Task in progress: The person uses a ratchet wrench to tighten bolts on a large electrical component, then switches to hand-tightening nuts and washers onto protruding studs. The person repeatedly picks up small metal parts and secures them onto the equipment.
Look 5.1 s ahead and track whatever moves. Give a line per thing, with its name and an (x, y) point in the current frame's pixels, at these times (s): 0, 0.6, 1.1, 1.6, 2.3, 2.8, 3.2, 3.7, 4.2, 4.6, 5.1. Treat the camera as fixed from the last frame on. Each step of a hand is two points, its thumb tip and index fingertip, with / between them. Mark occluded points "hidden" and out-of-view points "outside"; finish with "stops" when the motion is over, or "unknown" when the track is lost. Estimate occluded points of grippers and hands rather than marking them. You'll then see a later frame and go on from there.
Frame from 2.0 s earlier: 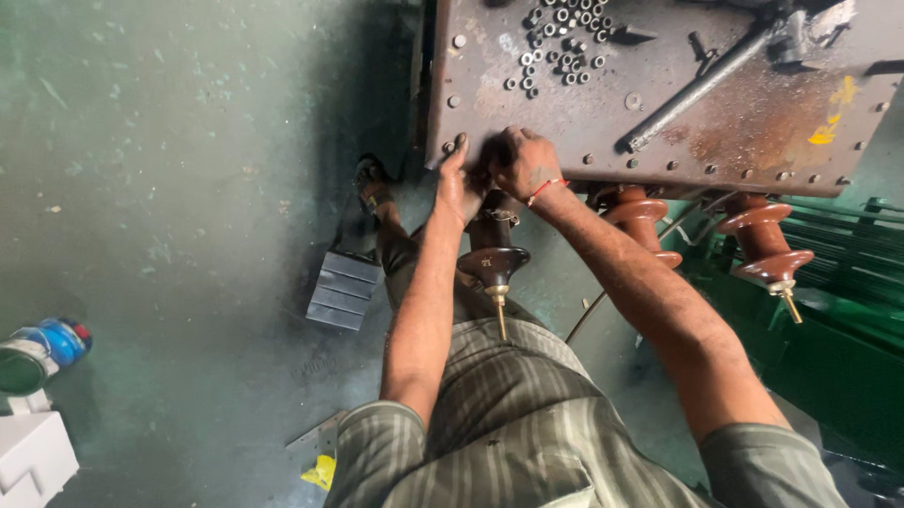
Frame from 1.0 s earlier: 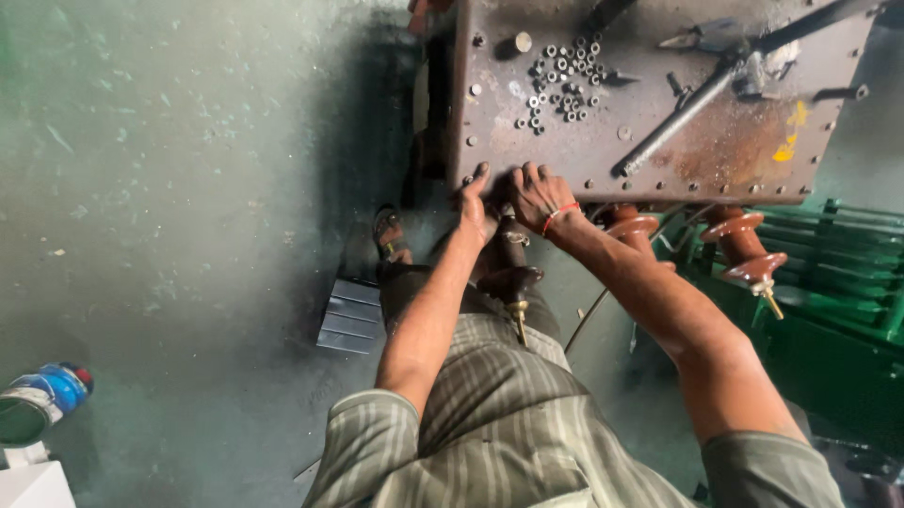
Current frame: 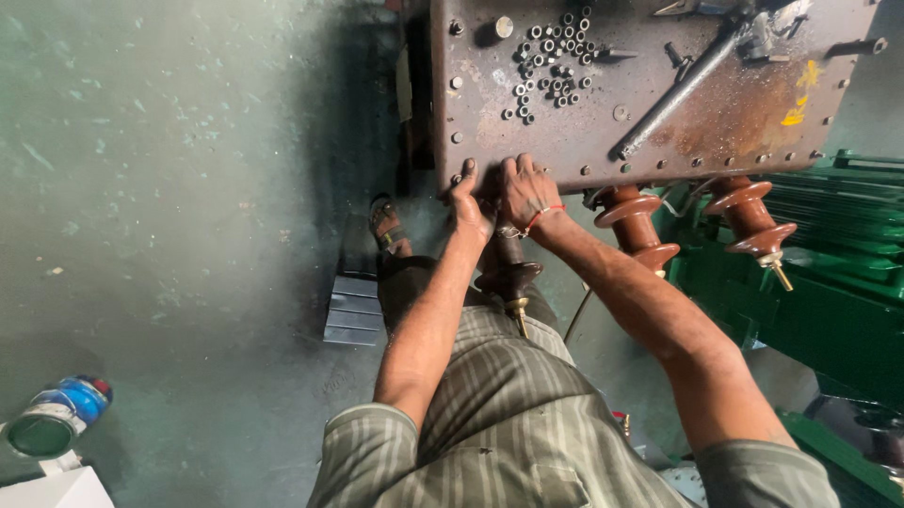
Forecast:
right hand: (504, 186)/(510, 165) (509, 193)/(510, 168) (507, 184)/(516, 167) (509, 186)/(519, 166) (496, 180)/(509, 181) (498, 184)/(513, 171) (505, 187)/(509, 165) (503, 185)/(510, 165) (494, 191)/(506, 165) (496, 167)/(506, 177) (491, 187)/(501, 166)

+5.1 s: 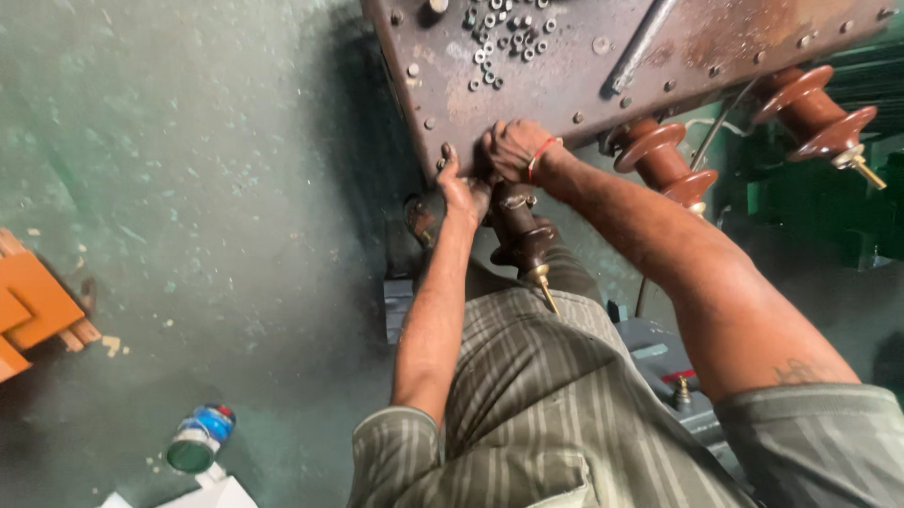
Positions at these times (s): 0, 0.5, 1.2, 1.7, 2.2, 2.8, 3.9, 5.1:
small handful of steel hex nuts: hidden (524, 40) (524, 40) (511, 13) (524, 95) (539, 187) hidden hidden
left hand: (445, 134)/(477, 124) (440, 137)/(472, 131) (421, 142)/(449, 135) (425, 142)/(446, 136) (477, 163)/(499, 158) (517, 159)/(540, 164) (501, 144)/(477, 132) (486, 147)/(476, 138)
right hand: (490, 161)/(495, 137) (484, 153)/(491, 132) (463, 151)/(465, 145) (491, 58)/(481, 15) unknown

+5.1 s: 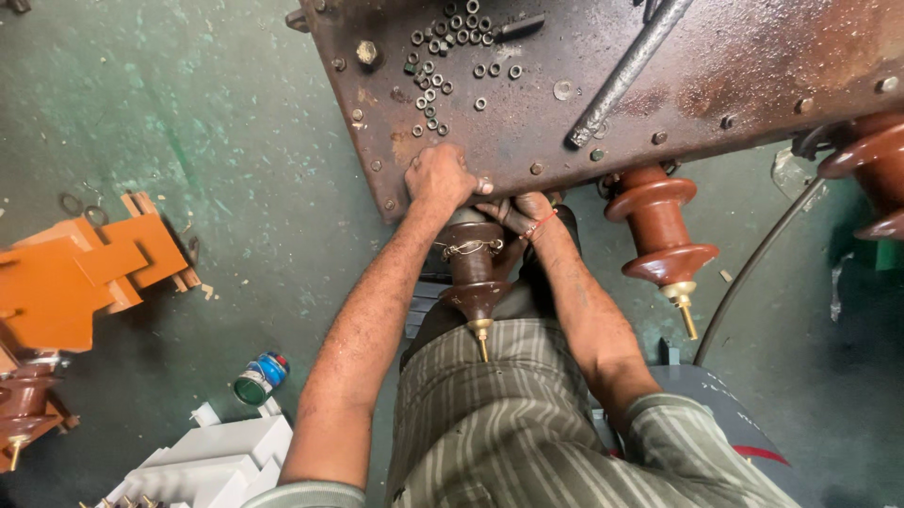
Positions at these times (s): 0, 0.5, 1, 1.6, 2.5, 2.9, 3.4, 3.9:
right hand: (493, 166)/(477, 162) (482, 167)/(473, 160) (483, 168)/(471, 160) (478, 182)/(466, 171) (479, 182)/(463, 177) (479, 185)/(463, 176) (476, 180)/(460, 174) (470, 183)/(455, 177)

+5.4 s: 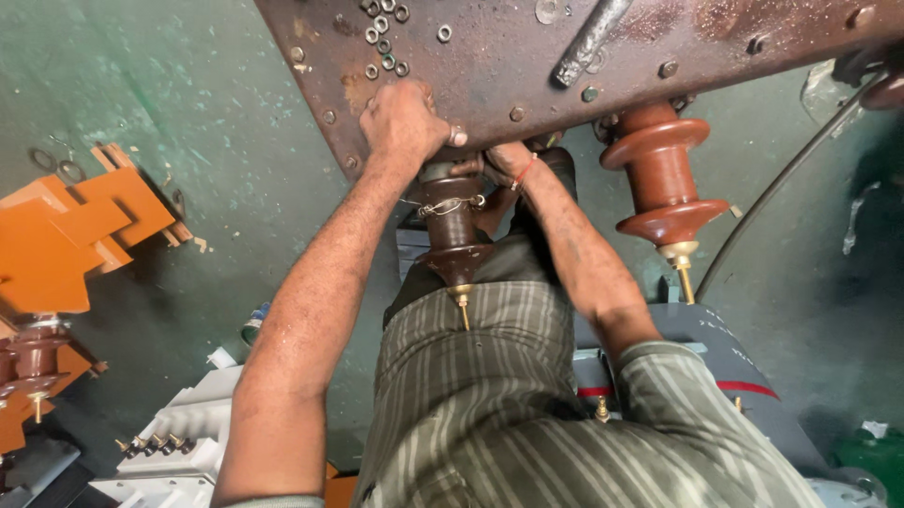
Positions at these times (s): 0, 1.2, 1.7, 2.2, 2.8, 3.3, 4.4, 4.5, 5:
left hand: (442, 125)/(427, 117) (429, 125)/(422, 121) (433, 114)/(423, 103) (432, 119)/(420, 112) (434, 117)/(421, 107) (499, 173)/(487, 160) (515, 107)/(490, 78) stops
right hand: (459, 119)/(439, 114) (460, 118)/(436, 109) (453, 115)/(429, 108) (454, 117)/(432, 112) (443, 117)/(433, 119) (508, 126)/(486, 138) (511, 86)/(499, 68) (509, 83)/(502, 67) (521, 86)/(507, 68)

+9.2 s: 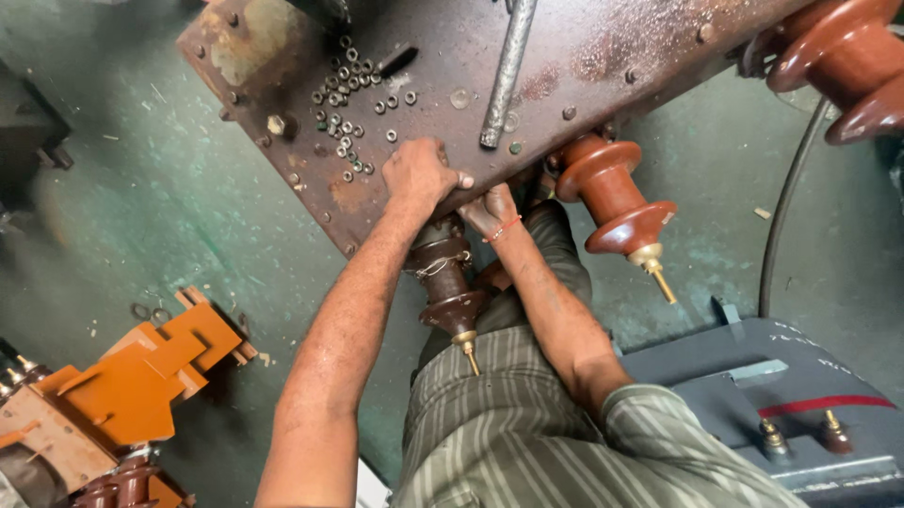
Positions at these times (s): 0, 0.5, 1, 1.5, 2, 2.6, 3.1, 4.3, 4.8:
left hand: (469, 181)/(442, 164) (469, 180)/(442, 164) (471, 184)/(442, 168) (470, 186)/(441, 170) (467, 186)/(441, 174) (490, 211)/(493, 202) (515, 133)/(515, 125) (500, 128)/(496, 107) (499, 134)/(498, 108)
right hand: (463, 158)/(446, 147) (467, 155)/(448, 145) (465, 156)/(450, 146) (469, 157)/(447, 147) (465, 156)/(443, 148) (502, 185)/(478, 192) (514, 181)/(513, 164) (507, 130)/(505, 135) (510, 130)/(506, 131)

